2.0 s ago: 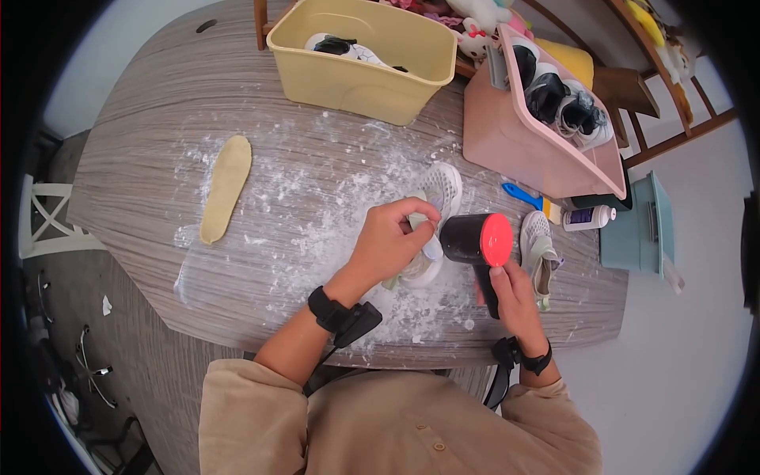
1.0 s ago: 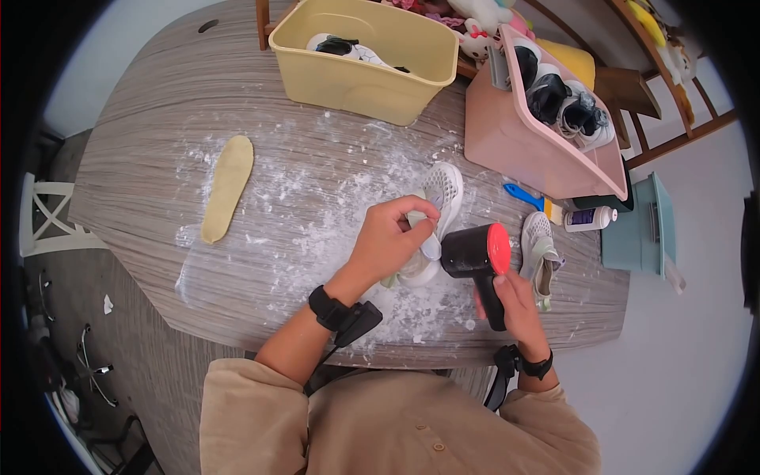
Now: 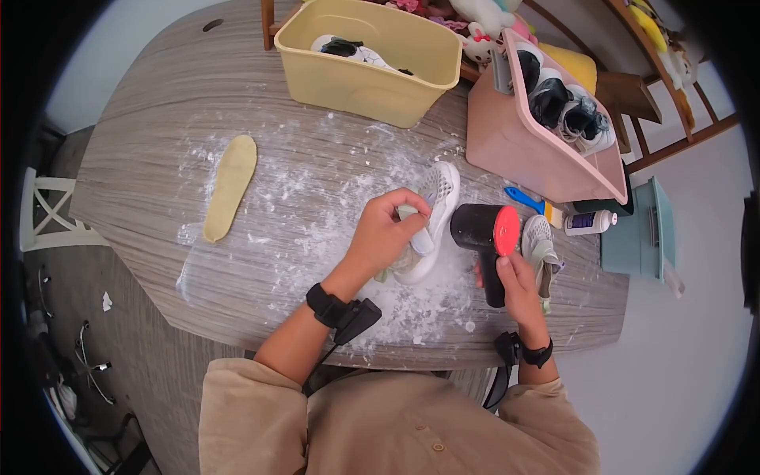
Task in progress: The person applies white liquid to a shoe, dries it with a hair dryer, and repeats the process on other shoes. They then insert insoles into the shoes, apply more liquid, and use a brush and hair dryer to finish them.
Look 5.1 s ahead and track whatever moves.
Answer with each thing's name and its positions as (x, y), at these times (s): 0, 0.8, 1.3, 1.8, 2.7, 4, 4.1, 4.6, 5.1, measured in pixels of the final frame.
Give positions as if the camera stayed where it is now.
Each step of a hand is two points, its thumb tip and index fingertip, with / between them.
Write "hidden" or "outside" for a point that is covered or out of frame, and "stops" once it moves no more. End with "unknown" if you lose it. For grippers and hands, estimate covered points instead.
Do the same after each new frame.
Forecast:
black and red hair dryer: (484, 233) (485, 225) (477, 239) (478, 236) (472, 254) (478, 256) (474, 268) (477, 260) (476, 269)
left hand: (422, 219)/(425, 215) (420, 217)/(424, 213) (421, 218)/(424, 214) (422, 218)/(425, 214) (422, 219)/(425, 215) (421, 214)/(425, 207) (420, 212)/(423, 205) (429, 222)/(434, 201) (434, 228)/(440, 203)
right hand: (503, 253)/(484, 247) (501, 247)/(482, 246) (493, 260)/(480, 252) (493, 258)/(480, 251) (492, 272)/(476, 271) (496, 278)/(478, 277) (494, 288)/(476, 285) (492, 286)/(480, 281) (487, 297)/(483, 283)

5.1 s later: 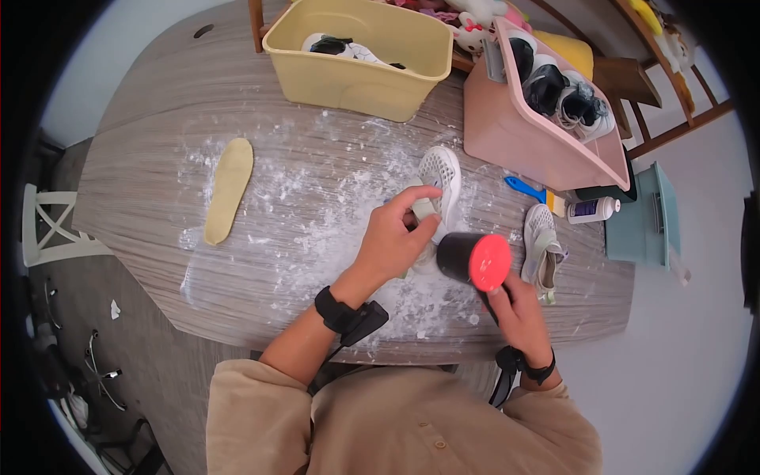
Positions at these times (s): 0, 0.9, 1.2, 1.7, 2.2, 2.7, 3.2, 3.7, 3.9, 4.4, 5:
black and red hair dryer: (476, 261) (558, 293) (594, 284) (626, 261) (620, 303) (543, 319) (519, 284) (509, 284) (510, 274) (510, 278) (513, 281)
white mesh shoe with pale green strap: (430, 204) (492, 227) (521, 248) (541, 263) (538, 265) (496, 261) (463, 246) (449, 243) (452, 247) (446, 243) (448, 240)
left hand: (433, 221)/(437, 195) (497, 251)/(498, 215) (526, 276)/(531, 244) (530, 305)/(545, 279) (523, 305)/(535, 287) (503, 296)/(504, 278) (483, 270)/(485, 258) (475, 276)/(477, 266) (473, 275)/(476, 269) (473, 270)/(477, 264) (479, 262)/(481, 260)
right hand: (489, 289)/(484, 275) (571, 321)/(564, 300) (595, 318)/(594, 300) (615, 289)/(624, 277) (612, 335)/(612, 314) (555, 341)/(533, 341) (532, 303)/(511, 321) (527, 297)/(500, 316) (525, 290)/(500, 310) (521, 297)/(500, 315) (523, 301)/(502, 317)

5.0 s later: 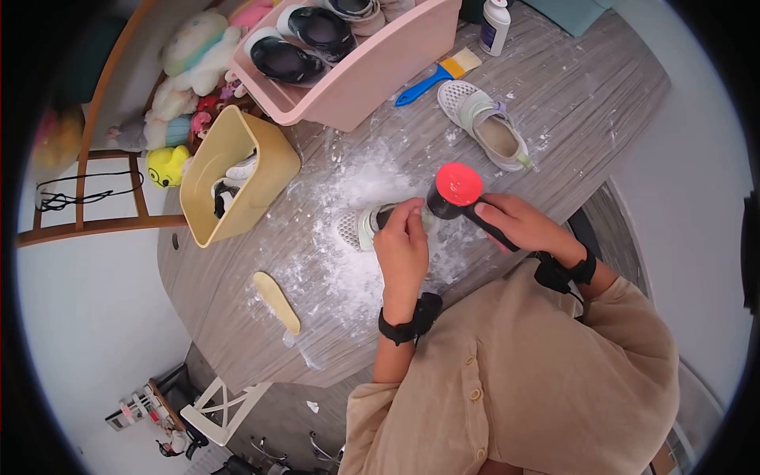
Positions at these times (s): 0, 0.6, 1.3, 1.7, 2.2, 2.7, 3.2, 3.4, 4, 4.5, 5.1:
black and red hair dryer: (458, 195) (459, 191) (459, 191) (460, 195) (459, 198) (453, 209) (453, 205) (449, 227) (464, 205) (448, 212) (448, 200)
white mesh shoe with pale green strap: (375, 226) (378, 232) (374, 230) (374, 232) (378, 231) (379, 230) (381, 229) (381, 228) (385, 228) (386, 236) (399, 250)
left hand: (415, 211)/(420, 204) (421, 225)/(419, 204) (415, 212)/(410, 197) (415, 213)/(409, 197) (410, 205)/(402, 191) (408, 201)/(400, 190) (409, 201)/(402, 191) (411, 203)/(404, 193) (378, 225)/(370, 216) (383, 241)/(375, 230) (404, 262)/(396, 249)
right hand: (478, 205)/(483, 226) (478, 204)/(482, 223) (480, 202)/(485, 223) (480, 205)/(486, 226) (478, 214)/(482, 225) (475, 227)/(481, 225) (473, 231)/(482, 229) (474, 239)/(482, 234) (490, 220)/(480, 234) (482, 218)/(464, 245) (482, 192)/(466, 235)

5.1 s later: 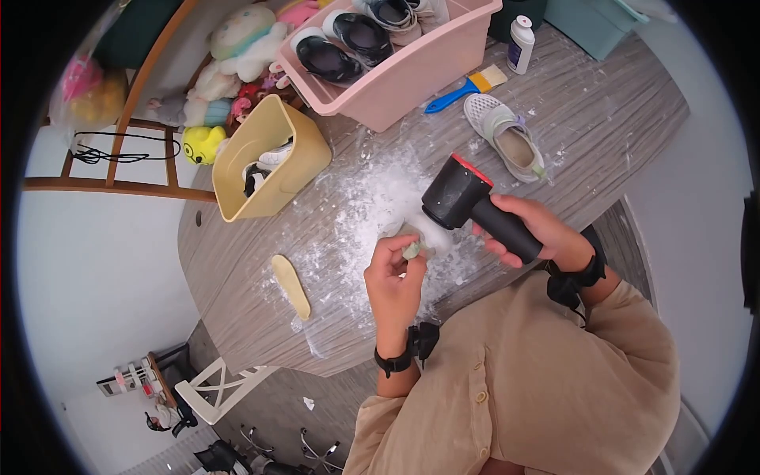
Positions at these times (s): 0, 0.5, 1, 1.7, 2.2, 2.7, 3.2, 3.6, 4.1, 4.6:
black and red hair dryer: (463, 196) (465, 209) (475, 220) (517, 215) (587, 62) (542, 50) (540, 65) stops
white mesh shoe with pale green strap: (414, 242) (418, 254) (414, 244) (417, 209) (465, 162) (468, 171) (468, 171) (468, 171) (462, 177) (459, 175)
left hand: (418, 251)/(412, 238) (429, 279)/(430, 261) (425, 254)/(425, 240) (446, 240)/(449, 223) (491, 217)/(500, 205) (420, 238)/(414, 217) (388, 248)/(385, 233) (370, 242)/(370, 228) (351, 215)/(356, 204) (362, 219)/(367, 207)
right hand: (495, 193)/(478, 232) (491, 193)/(485, 236) (507, 240)/(494, 236) (549, 235)/(528, 211) (598, 95)/(601, 76) (555, 73)/(553, 49) (550, 108)/(547, 90) (520, 190)/(499, 168) (511, 231)/(484, 201) (490, 200)/(496, 177)

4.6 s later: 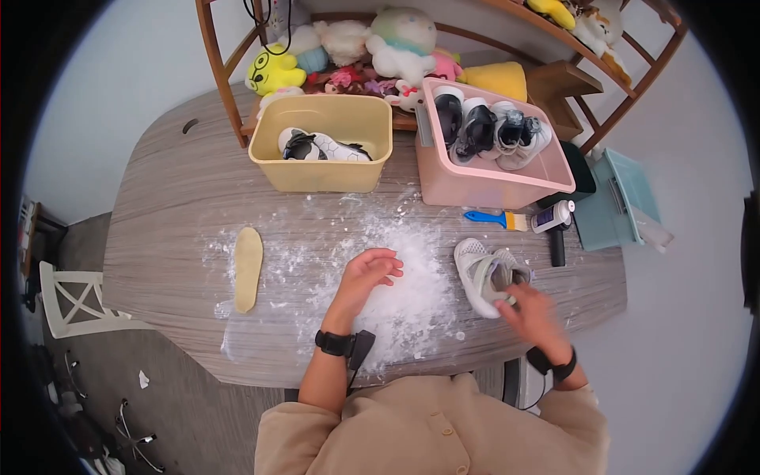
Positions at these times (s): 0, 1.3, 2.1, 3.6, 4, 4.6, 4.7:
white mesh shoe with pale green strap: (480, 278) (468, 154) stops
white mesh shoe with pale green strap: (511, 274) (503, 157) (496, 158) stops
black sneaker with white toe cap: (298, 145) (298, 145) (298, 145) (306, 103) (377, 212) (382, 283) (385, 282)
right hand: (500, 307)/(507, 293) (462, 145)/(471, 148) (483, 131)/(485, 135) (326, 99)/(327, 100) (396, 263)/(401, 246) (388, 283)/(389, 254) (378, 213)/(380, 189)

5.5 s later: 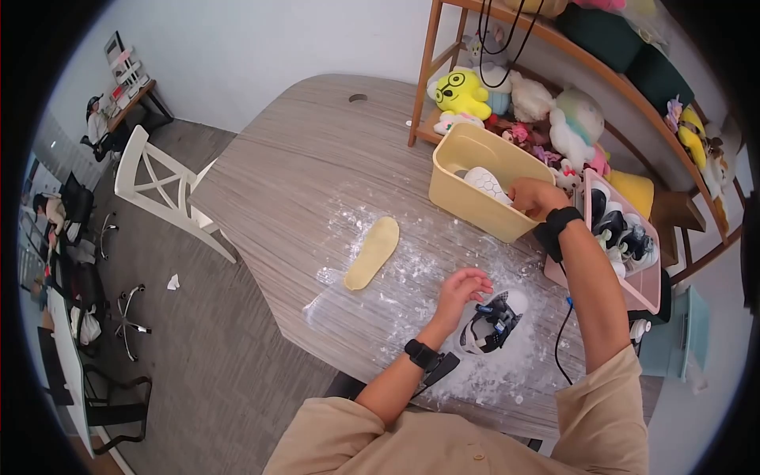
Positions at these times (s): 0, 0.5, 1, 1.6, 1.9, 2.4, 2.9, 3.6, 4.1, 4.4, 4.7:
black sneaker with white toe cap: (493, 322) (493, 322) (493, 322) (493, 322) (493, 322) (493, 322) (499, 320) (498, 321) (504, 321) (544, 309) (478, 301)
black sneaker with white toe cap: (490, 188) (493, 189) (513, 166) (500, 274) (477, 282) (461, 294) (460, 300) (472, 301) (483, 303) (512, 323) (520, 316)
left hand: (476, 277)/(484, 276) (477, 279)/(484, 275) (476, 278)/(483, 275) (457, 270)/(480, 266) (457, 281)/(457, 266) (445, 298)/(439, 287) (427, 299)/(427, 294) (437, 312)/(435, 298) (443, 316)/(440, 301) (470, 336)/(469, 321) (426, 310)/(430, 303)
right hand: (512, 213)/(518, 205) (511, 216)/(515, 207) (524, 178)/(532, 172) (525, 298)/(502, 296) (518, 312)/(507, 304) (547, 322)/(542, 310) (500, 344)/(510, 316) (505, 348)/(518, 332) (519, 344)/(528, 323) (560, 333)/(568, 310) (505, 324)/(509, 298)

